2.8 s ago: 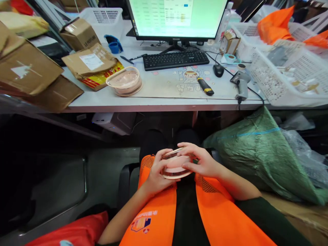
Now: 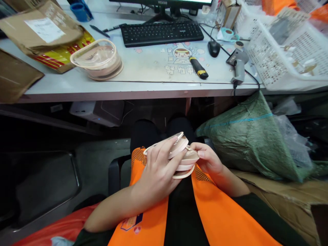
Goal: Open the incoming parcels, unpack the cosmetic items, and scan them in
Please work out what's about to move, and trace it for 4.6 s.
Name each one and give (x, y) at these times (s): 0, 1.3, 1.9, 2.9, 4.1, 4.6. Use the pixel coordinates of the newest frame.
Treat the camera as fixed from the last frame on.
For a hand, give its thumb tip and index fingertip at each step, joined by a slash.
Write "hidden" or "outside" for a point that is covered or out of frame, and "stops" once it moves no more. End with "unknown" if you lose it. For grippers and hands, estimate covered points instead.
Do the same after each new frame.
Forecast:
pink oval cosmetic pouch: (174, 156) (167, 158) (162, 151) (180, 143) (169, 163) (165, 170)
left hand: (185, 166)/(187, 149) (155, 153)/(162, 136) (152, 142)/(162, 141) (173, 159)/(162, 134) (163, 161)/(169, 150) (151, 177)/(160, 158)
right hand: (198, 153)/(190, 155) (172, 149)/(170, 136) (181, 161)/(173, 145) (193, 142)/(192, 126) unknown

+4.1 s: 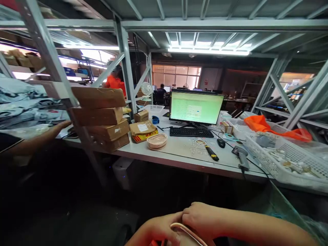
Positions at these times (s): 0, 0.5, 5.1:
pink oval cosmetic pouch: (188, 236) outside outside
left hand: (184, 226)/(189, 219) outside/(177, 234) unknown

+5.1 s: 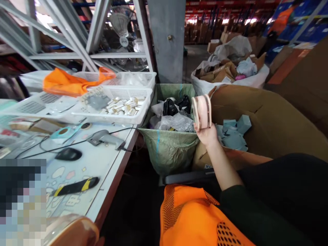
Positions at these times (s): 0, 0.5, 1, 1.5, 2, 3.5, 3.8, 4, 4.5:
pink oval cosmetic pouch: hidden (83, 229) outside outside outside (146, 144) hidden hidden hidden
right hand: (209, 120)/(203, 117) (113, 217)/(103, 188) outside outside outside (148, 194)/(131, 181) (151, 147)/(139, 134) (63, 175)/(68, 173) (65, 164)/(58, 154)

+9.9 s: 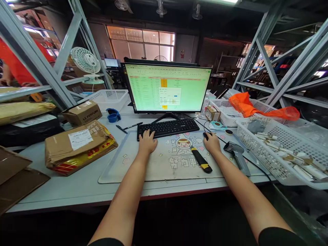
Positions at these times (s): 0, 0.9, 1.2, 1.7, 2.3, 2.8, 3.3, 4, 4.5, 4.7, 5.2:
right hand: (205, 137)/(206, 132) (206, 138)/(206, 133) (206, 138)/(207, 133) (206, 138)/(207, 133) (196, 134)/(195, 130) (197, 130)/(199, 125) (206, 139)/(207, 132) stops

